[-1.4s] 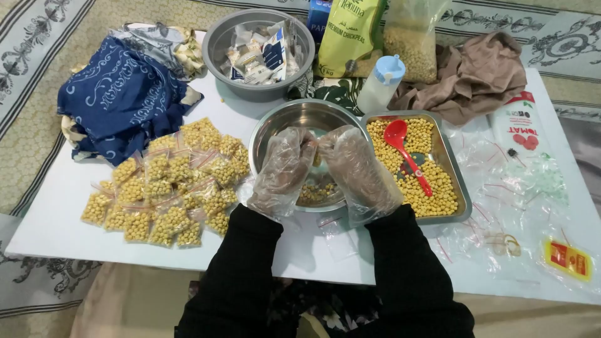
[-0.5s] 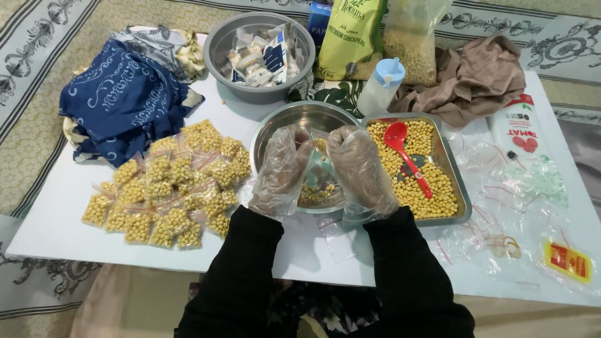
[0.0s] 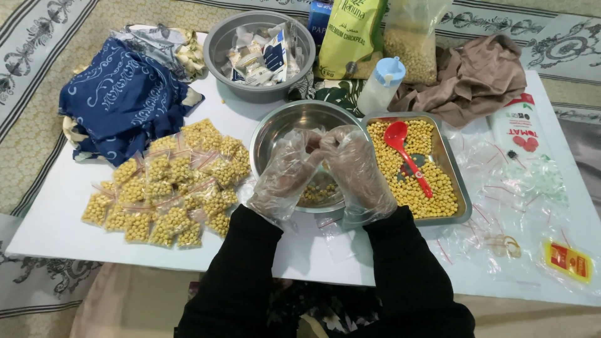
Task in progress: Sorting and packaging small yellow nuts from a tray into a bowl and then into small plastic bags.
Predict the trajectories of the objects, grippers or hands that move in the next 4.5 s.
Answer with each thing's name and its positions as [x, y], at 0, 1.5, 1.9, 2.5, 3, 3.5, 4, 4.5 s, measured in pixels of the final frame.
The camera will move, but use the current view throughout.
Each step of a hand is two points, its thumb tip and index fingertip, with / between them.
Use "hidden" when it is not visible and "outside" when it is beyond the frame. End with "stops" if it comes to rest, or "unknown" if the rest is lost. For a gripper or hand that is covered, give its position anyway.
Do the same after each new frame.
left hand: [327, 154]/[323, 146] [313, 142]/[316, 142] [315, 141]/[315, 140] [323, 165]/[319, 143] [313, 141]/[314, 144] [311, 141]/[314, 144] [307, 139]/[311, 139] [310, 138]/[312, 137]
right hand: [316, 140]/[318, 153] [321, 144]/[320, 151] [322, 142]/[319, 152] [327, 138]/[327, 145] [328, 142]/[325, 153] [319, 163]/[321, 156] [328, 151]/[337, 159] [321, 158]/[332, 151]

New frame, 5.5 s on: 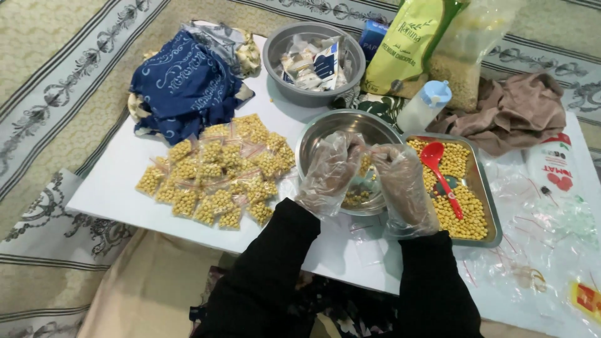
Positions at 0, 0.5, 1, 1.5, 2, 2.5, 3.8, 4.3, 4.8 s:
small zip bag of yellow nuts: [365, 163] [310, 166] [246, 161] [256, 168] stops
red plastic spoon: [439, 173] [439, 173] [439, 173] [439, 173] [444, 171] [435, 158] [436, 203] [452, 175] [446, 145]
left hand: [360, 152]/[362, 149] [294, 153]/[297, 155] [237, 160]/[232, 155] [246, 169]/[243, 162] [359, 195]/[360, 195] [436, 235]/[431, 209] [444, 208]/[441, 204] [427, 160]/[425, 165] [391, 179]/[389, 167]
right hand: [371, 154]/[367, 153] [314, 151]/[303, 148] [256, 163]/[251, 158] [282, 165]/[288, 165] [465, 182]/[471, 168] [448, 171]/[457, 173] [493, 236]/[488, 217] [499, 189]/[507, 177] [467, 175]/[476, 161]

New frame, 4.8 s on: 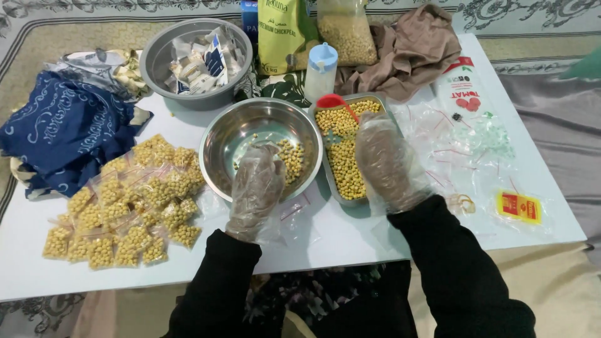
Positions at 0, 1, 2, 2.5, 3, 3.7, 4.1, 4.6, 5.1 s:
red plastic spoon: [345, 107] [391, 138] [323, 129] [378, 109] [379, 132] [373, 167] [379, 152] [305, 135] [368, 131]
left hand: [282, 161]/[279, 150] [365, 172]/[355, 159] [285, 143]/[285, 137] [295, 165]/[297, 148] [331, 172]/[336, 155] [367, 176]/[361, 172] [349, 155]/[350, 156] [286, 158]/[280, 151] [327, 162]/[325, 159]
right hand: [364, 132]/[368, 116] [414, 160]/[412, 154] [365, 157]/[364, 124] [390, 126]/[396, 117] [392, 142]/[407, 147] [405, 201]/[407, 176] [409, 146]/[412, 142] [350, 162]/[340, 141] [380, 144]/[389, 148]

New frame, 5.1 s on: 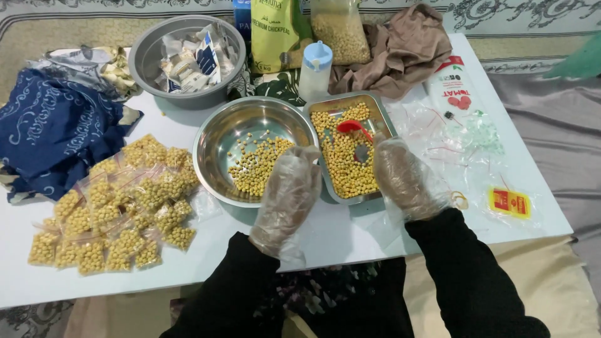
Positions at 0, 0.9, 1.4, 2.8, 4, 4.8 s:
red plastic spoon: [361, 130] [388, 141] [375, 171] [365, 148] [385, 168] [372, 140]
left hand: [322, 161]/[319, 157] [352, 177]/[351, 169] [365, 177]/[355, 174] [324, 173]/[329, 153] [365, 186]/[360, 178] [335, 153]/[345, 141]
right hand: [373, 143]/[382, 146] [400, 168]/[401, 162] [397, 173]/[402, 160] [390, 157]/[400, 170] [405, 206]/[401, 183] [412, 148]/[400, 141]

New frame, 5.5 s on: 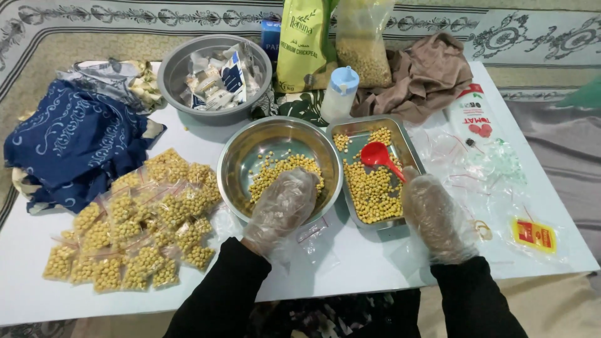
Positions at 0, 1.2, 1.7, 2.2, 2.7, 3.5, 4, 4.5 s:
red plastic spoon: [387, 162] hidden hidden hidden hidden [357, 182] stops
white bottle with blue cap: [339, 95] [338, 88] [326, 111] [321, 106] [334, 94] [325, 96] stops
left hand: [315, 188]/[313, 186] [252, 147]/[245, 153] [249, 150]/[242, 157] [250, 150]/[243, 158] [246, 148]/[241, 156] [281, 198]/[278, 168] [274, 176]/[269, 151] [286, 192]/[281, 179]
right hand: [417, 183]/[416, 170] [323, 94]/[343, 77] [311, 129]/[300, 112] [299, 110]/[293, 97] [321, 92]/[343, 70] [293, 185]/[291, 173] [308, 189]/[289, 167] [308, 184]/[302, 171]

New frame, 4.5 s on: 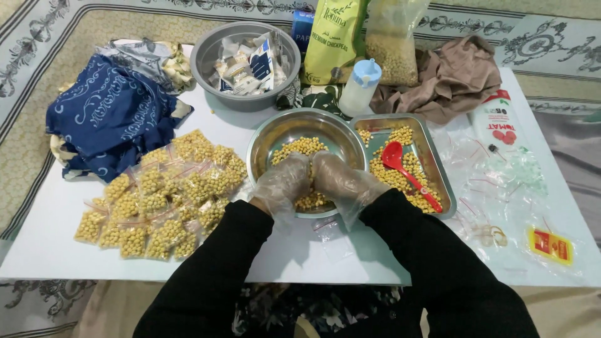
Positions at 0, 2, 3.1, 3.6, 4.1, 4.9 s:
left hand: [313, 179]/[309, 166] [295, 161]/[294, 139] [303, 183]/[300, 141] [309, 172]/[303, 162] [297, 172]/[296, 142] [296, 165]/[291, 155]
right hand: [334, 174]/[330, 161] [317, 165]/[307, 146] [324, 188]/[320, 155] [326, 167]/[317, 156] [299, 182]/[296, 140] [325, 204]/[317, 149]

